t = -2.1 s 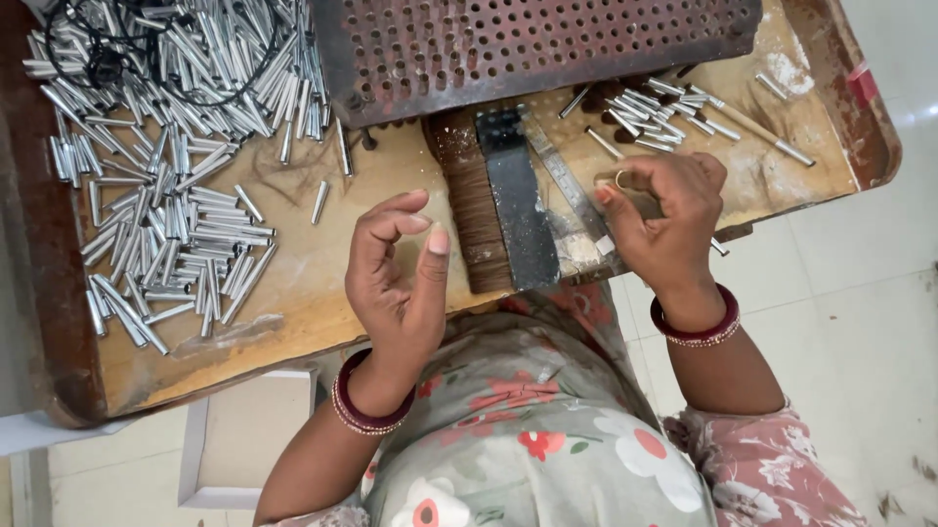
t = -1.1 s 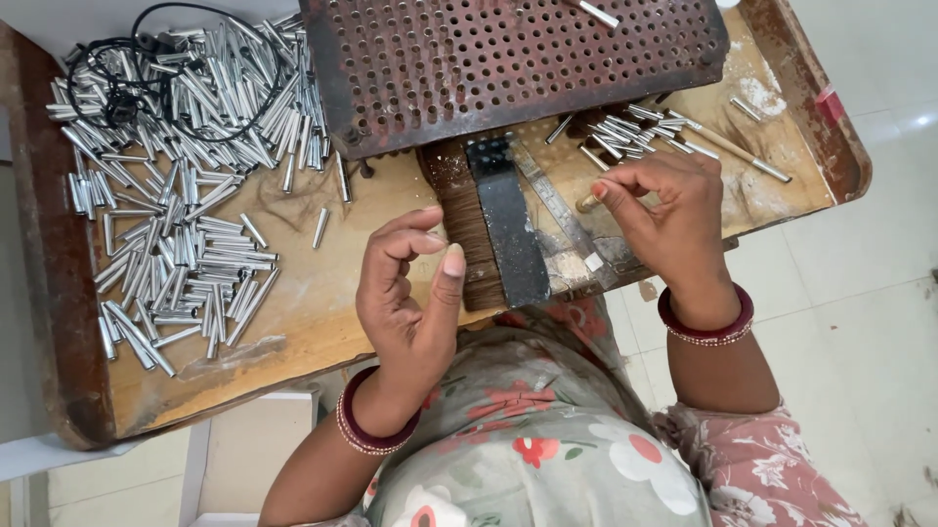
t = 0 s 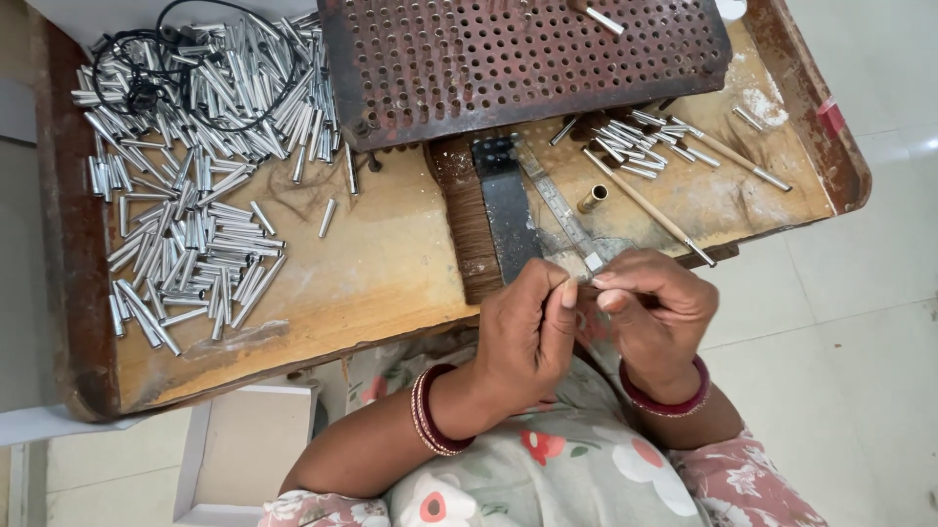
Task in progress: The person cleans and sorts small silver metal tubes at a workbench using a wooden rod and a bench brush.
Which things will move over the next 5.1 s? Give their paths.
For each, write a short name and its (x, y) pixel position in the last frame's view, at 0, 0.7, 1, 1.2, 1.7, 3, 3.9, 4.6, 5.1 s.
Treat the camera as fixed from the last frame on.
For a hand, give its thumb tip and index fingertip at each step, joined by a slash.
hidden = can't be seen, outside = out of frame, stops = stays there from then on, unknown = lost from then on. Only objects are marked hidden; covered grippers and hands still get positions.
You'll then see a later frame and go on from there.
wooden rod with metal tip: (648, 208) (648, 208) (648, 208) (648, 208) (648, 208) (648, 208) (646, 196) (564, 282) (665, 209)
small silver tube: (327, 217) (327, 217) (327, 217) (382, 237) (550, 297) (551, 317) (472, 270) (473, 262) (547, 313)
tuft of brown bristles: (585, 284) (552, 299) (568, 286) (591, 271) (576, 295) (572, 316) hidden (442, 251) (533, 312)
left hand: (568, 283)/(564, 291) (546, 300)/(549, 304) (458, 249)/(457, 239) (311, 210)/(308, 193) (525, 306)/(531, 282) (527, 322)/(529, 309) (477, 281)/(476, 267) (475, 271)/(475, 267) (547, 324)/(537, 309)
right hand: (610, 293)/(612, 279) (551, 313)/(559, 288) (581, 277)/(590, 268) (603, 267)/(611, 253) (603, 291)/(590, 280) (572, 331)/(582, 295) (647, 203)/(664, 194) (572, 283)/(587, 278) (555, 330)/(563, 302)

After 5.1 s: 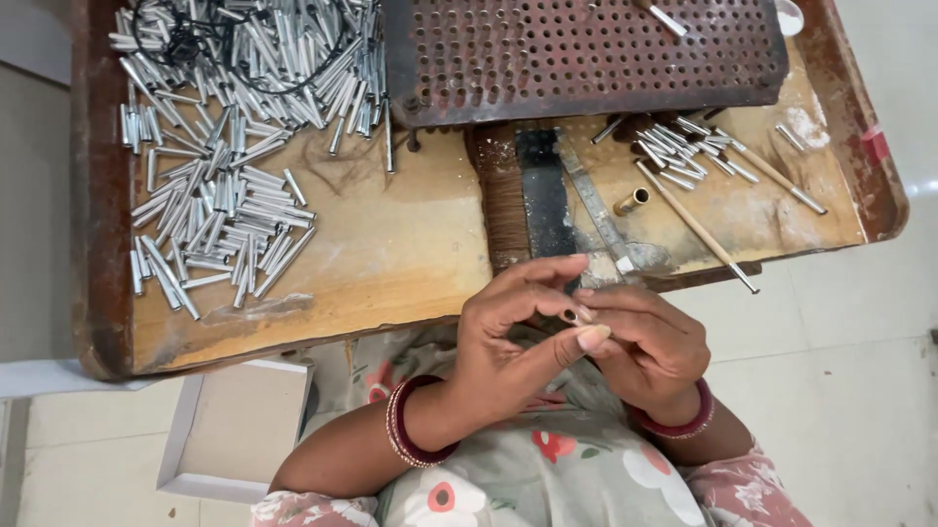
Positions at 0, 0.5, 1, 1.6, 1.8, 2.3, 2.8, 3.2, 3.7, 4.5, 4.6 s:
small silver tube: (582, 318) (586, 334) (580, 337) (576, 327) (583, 325) (637, 321) (652, 297) (700, 249) hidden hidden hidden
tuft of brown bristles: (569, 315) hidden hidden hidden hidden (628, 299) (641, 280) (684, 230) hidden hidden hidden
left hand: (586, 329)/(576, 312) (566, 319)/(566, 314) (561, 319)/(562, 316) (547, 303)/(555, 305) (579, 331)/(573, 326) (616, 342)/(615, 336) (614, 362)/(608, 317) (626, 361)/(614, 338) (531, 306)/(513, 222) (498, 294)/(493, 257) (504, 292)/(502, 264)
right hand: (589, 336)/(598, 308) (592, 344)/(596, 324) (588, 346)/(595, 327) (588, 336)/(592, 325) (581, 341)/(589, 326) (639, 327)/(657, 319) (666, 313)/(662, 297) (715, 256)/(716, 240) (595, 293)/(600, 265) (524, 275)/(532, 272) (525, 274)/(536, 273)

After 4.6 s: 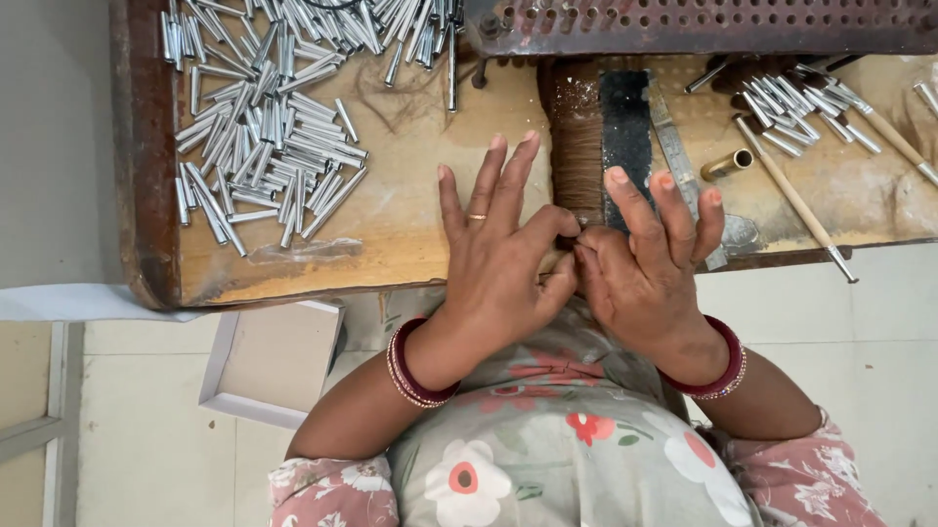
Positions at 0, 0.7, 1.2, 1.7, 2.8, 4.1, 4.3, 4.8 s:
short brass tube: (727, 164) (727, 164) (727, 164) hidden (744, 187) (733, 185) stops
tuft of brown bristles: (569, 243) (636, 288) (674, 292) hidden hidden (733, 185) (756, 217) (734, 274)
left hand: (562, 261)/(564, 231) (630, 291)/(616, 280) (646, 277)/(644, 285) (723, 186)/(783, 100) (556, 179)/(537, 178) (562, 200)/(548, 195) (657, 230)/(649, 194) (708, 259)/(695, 271)
right hand: (583, 243)/(595, 243) (647, 295)/(671, 296) (715, 292)/(718, 283) (783, 165)/(776, 171) (704, 194)/(739, 183) (726, 177)/(739, 184) (791, 217)/(777, 212) (749, 290)/(732, 249)

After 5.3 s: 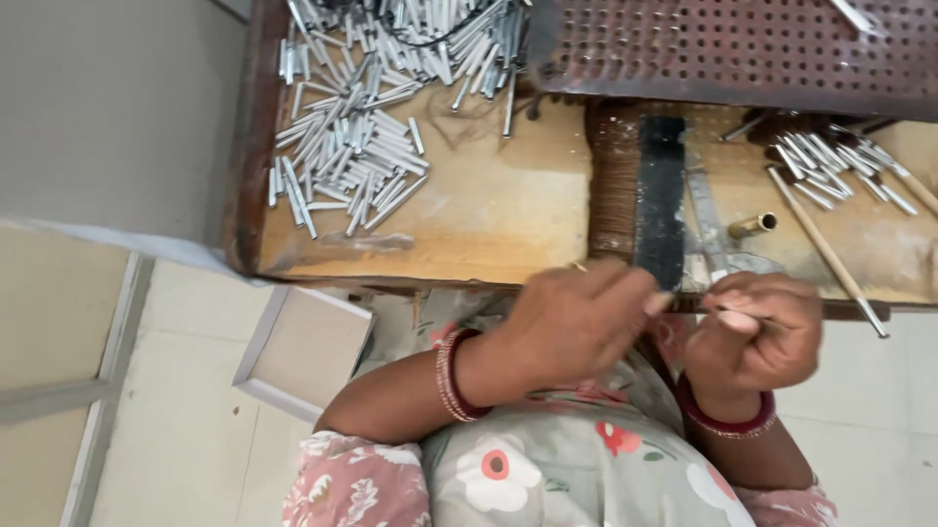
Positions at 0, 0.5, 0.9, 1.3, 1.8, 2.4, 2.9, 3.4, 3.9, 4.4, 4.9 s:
wooden rod with metal tip: (827, 252) (827, 252) (827, 252) (827, 252) (827, 252) (827, 252) (827, 252) (827, 252) (728, 312) (819, 313) (842, 226)
small silver tube: hidden hidden hidden (661, 268) (699, 318) (689, 314) (690, 327) (646, 286) (609, 234) (613, 242) (692, 333)
tuft of brown bristles: (692, 303) (747, 286) (745, 283) (721, 297) (729, 326) (734, 323) (726, 333) (674, 294) (628, 259) (587, 228) (622, 274)
left hand: (628, 283)/(621, 283) (412, 150)/(402, 142) (440, 144)/(417, 129) (632, 269)/(640, 248) (669, 313)/(687, 297) (663, 310)/(678, 299) (671, 329)/(683, 314) (649, 303)/(655, 284) (608, 241)/(612, 225) (620, 251)/(617, 242) (685, 332)/(681, 313)
right hand: (739, 298)/(744, 296) (774, 286)/(779, 279) (769, 286)/(767, 279) (752, 308)/(744, 295) (735, 328)/(729, 318) (724, 376)/(754, 302) (715, 419)/(743, 306) (779, 271)/(793, 262) (729, 312)/(755, 311) (785, 262)/(793, 255) (684, 342)/(698, 322)

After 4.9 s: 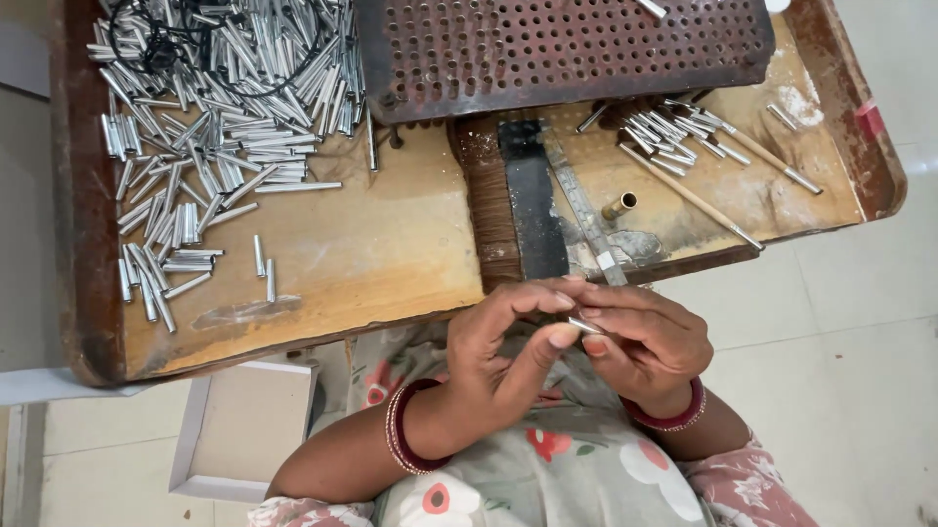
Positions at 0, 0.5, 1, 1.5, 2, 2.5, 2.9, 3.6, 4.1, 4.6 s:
small silver tube: (585, 326) (577, 336) (580, 323) (635, 295) (635, 293) (671, 198) stops
tuft of brown bristles: (509, 288) (552, 323) (564, 316) (625, 275) (620, 274) (645, 207) stops
tuft of brown bristles: hidden hidden hidden hidden hidden hidden (503, 266) (514, 266) (574, 298) (624, 279)
left hand: (571, 332)/(566, 312) (536, 312)/(544, 313) (576, 344)/(577, 325) (597, 380)/(583, 335) (595, 381)/(564, 361) (464, 294)/(481, 221) (422, 256)/(399, 227) (498, 278)/(493, 260) (571, 293)/(557, 303) (581, 292)/(568, 306)
right hand: (583, 335)/(592, 311) (579, 345)/(593, 326) (582, 365)/(599, 353) (649, 305)/(648, 295) (652, 297)/(650, 289) (588, 256)/(590, 245) (509, 272)/(516, 261) (528, 259)/(538, 258) (579, 298)/(606, 304) (650, 275)/(648, 266)

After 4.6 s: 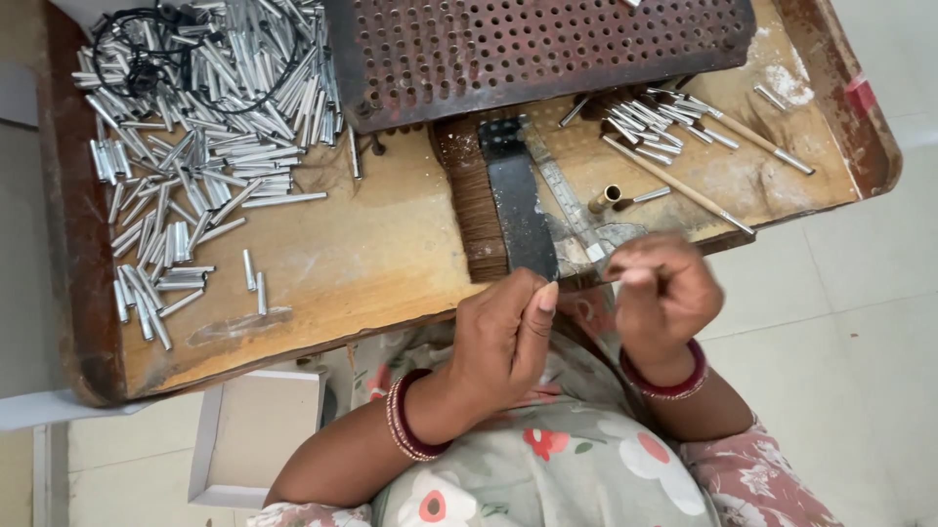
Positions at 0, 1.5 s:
left hand: (557, 293)/(546, 307) (446, 245)/(444, 257)
right hand: (625, 273)/(625, 263) (654, 202)/(669, 176)

